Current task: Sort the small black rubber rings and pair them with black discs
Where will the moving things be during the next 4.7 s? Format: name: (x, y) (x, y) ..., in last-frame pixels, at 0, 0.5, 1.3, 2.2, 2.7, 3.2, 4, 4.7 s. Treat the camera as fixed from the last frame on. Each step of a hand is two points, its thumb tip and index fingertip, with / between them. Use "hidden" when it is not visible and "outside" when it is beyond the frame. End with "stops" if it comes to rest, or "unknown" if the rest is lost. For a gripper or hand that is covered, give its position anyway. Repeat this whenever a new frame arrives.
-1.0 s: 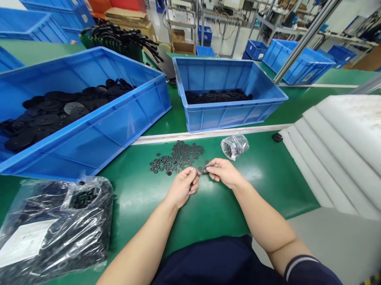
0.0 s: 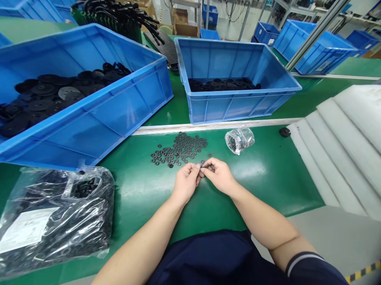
handful of small black discs: (196, 173) (196, 170) (193, 175) (193, 170) (192, 170) (192, 171) (184, 166) (166, 200)
left hand: (202, 164)/(201, 173) (203, 165)/(204, 168) (202, 166)/(202, 164) (206, 168)/(202, 167) (204, 168)/(201, 168) (202, 169)/(203, 167) (195, 162)/(195, 160) (180, 192)/(181, 192)
right hand: (201, 170)/(202, 169) (204, 166)/(206, 162) (217, 155)/(217, 153) (206, 168)/(206, 165) (202, 171)/(204, 169) (203, 170)/(203, 169) (211, 167)/(210, 167) (214, 178)/(212, 165)

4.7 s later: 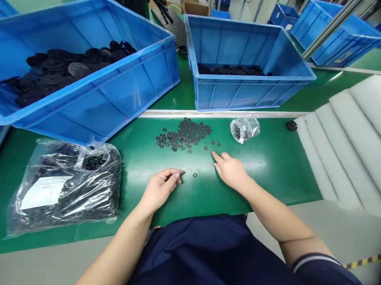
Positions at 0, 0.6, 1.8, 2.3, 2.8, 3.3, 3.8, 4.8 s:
handful of small black discs: (169, 178) (176, 174) (198, 163) (178, 155) (171, 157) (173, 157) (177, 158) (178, 159)
small black ring: (195, 175) (195, 175) (200, 162) hidden hidden hidden hidden hidden
left hand: (182, 172)/(183, 173) (187, 172)/(188, 170) (203, 164)/(203, 165) (185, 147)/(187, 146) (181, 148)/(183, 146) (182, 148)/(182, 146) (186, 151)/(186, 151) (190, 156)/(189, 152)
right hand: (216, 163)/(214, 152) (219, 156)/(216, 151) (211, 152)/(214, 149) (205, 160)/(206, 160) (200, 164)/(201, 163) (201, 163)/(202, 162) (235, 134)/(232, 133) (245, 124)/(244, 121)

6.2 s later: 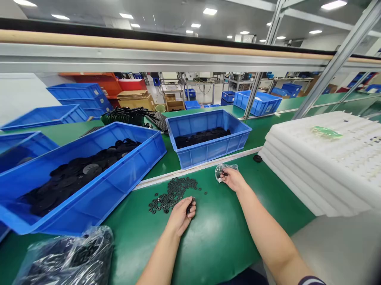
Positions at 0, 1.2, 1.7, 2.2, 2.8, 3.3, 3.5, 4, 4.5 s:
handful of small black discs: (189, 207) (185, 212) (186, 213) (183, 211) (182, 208) (182, 209) (183, 209) (184, 209) (184, 212)
handful of small black rubber rings: (223, 173) (196, 202) (196, 203) (200, 196) (199, 199) (197, 200) (197, 198) (200, 200) (206, 197)
left hand: (194, 196)/(193, 200) (190, 199)/(191, 206) (191, 200)/(191, 209) (188, 198)/(189, 203) (190, 200)/(189, 205) (192, 202)/(191, 206) (193, 202)/(192, 207) (194, 203)/(193, 208) (189, 202)/(191, 202)
right hand: (221, 169)/(222, 171) (193, 203)/(191, 204) (193, 204)/(191, 205) (197, 199)/(197, 199) (195, 199)/(195, 198) (193, 201)/(194, 200) (193, 204)/(194, 201) (193, 205)/(194, 203) (202, 200)/(202, 200)

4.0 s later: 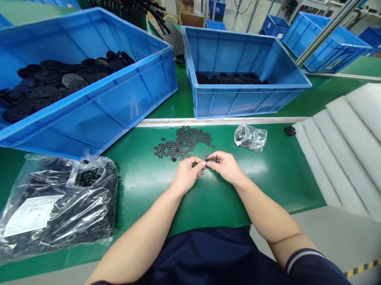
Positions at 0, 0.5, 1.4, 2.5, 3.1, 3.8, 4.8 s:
right hand: (206, 164)/(207, 161) (215, 160)/(215, 160) (210, 160)/(211, 159) (205, 164)/(208, 162) (207, 163)/(207, 161) (208, 162)/(208, 161) (208, 164)/(208, 165)

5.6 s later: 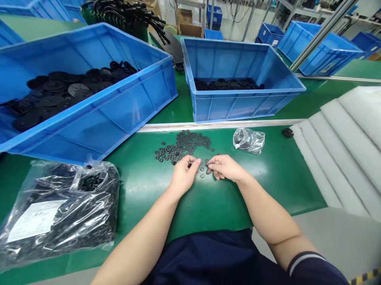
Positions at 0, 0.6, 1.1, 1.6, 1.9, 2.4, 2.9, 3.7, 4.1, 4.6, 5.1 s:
handful of small black discs: (190, 165) (193, 170) (193, 166) (192, 167) (193, 167) (196, 170) (194, 172) (193, 172) (194, 170) stops
handful of small black rubber rings: (213, 166) (213, 160) (213, 162) (213, 162) (214, 162) (215, 162) (218, 155) (214, 161) stops
left hand: (198, 161)/(198, 164) (202, 160)/(198, 164) (205, 162)/(202, 166) (205, 163)/(202, 167) (205, 163)/(204, 167) (204, 162)/(204, 166) (203, 159)/(202, 165) (204, 162)/(203, 163) (205, 164)/(203, 161) (206, 167)/(206, 165) (206, 168)/(208, 166)
right hand: (208, 165)/(208, 165) (210, 160)/(210, 159) (207, 164)/(208, 162) (205, 165)/(207, 162) (204, 165)/(205, 164) (207, 164)/(208, 164) (215, 159)/(216, 155) (210, 162)/(209, 162) (207, 166)/(207, 163) (204, 168)/(207, 167) (205, 169)/(208, 162)

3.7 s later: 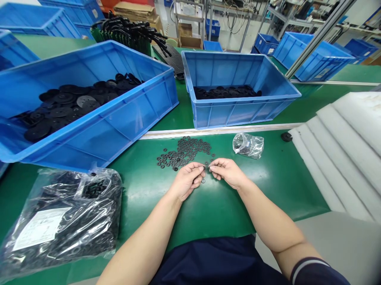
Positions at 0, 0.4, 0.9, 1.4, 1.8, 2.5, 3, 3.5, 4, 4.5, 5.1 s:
handful of small black discs: (195, 178) (195, 176) (196, 173) (198, 175) (183, 170) (192, 177) (194, 179) (196, 172) (197, 174) (191, 171) (196, 178)
handful of small black rubber rings: (215, 166) (215, 167) (216, 168) (215, 167) (221, 165) (215, 162) (216, 167) (218, 169) (217, 170) (223, 169) (219, 164)
small black ring: (203, 180) (203, 180) (203, 180) (203, 180) (203, 180) (203, 180) (203, 180) (203, 180) (203, 180) (203, 180) (203, 172)
left hand: (205, 168)/(204, 168) (206, 170)/(204, 166) (207, 173)/(207, 170) (207, 174)/(209, 171) (190, 162)/(190, 160) (202, 167)/(202, 165) (204, 168)/(203, 169) (209, 173)/(207, 171) (208, 174)/(208, 172) (203, 167)/(203, 168) (206, 173)/(205, 170)
right hand: (210, 168)/(210, 168) (208, 171)/(208, 169) (205, 174)/(208, 172) (206, 174)/(209, 168) (213, 168)/(215, 165) (216, 161)/(215, 159) (210, 168)/(209, 166) (206, 173)/(208, 172) (206, 174)/(210, 172) (217, 175)/(217, 172) (214, 165)/(213, 164)

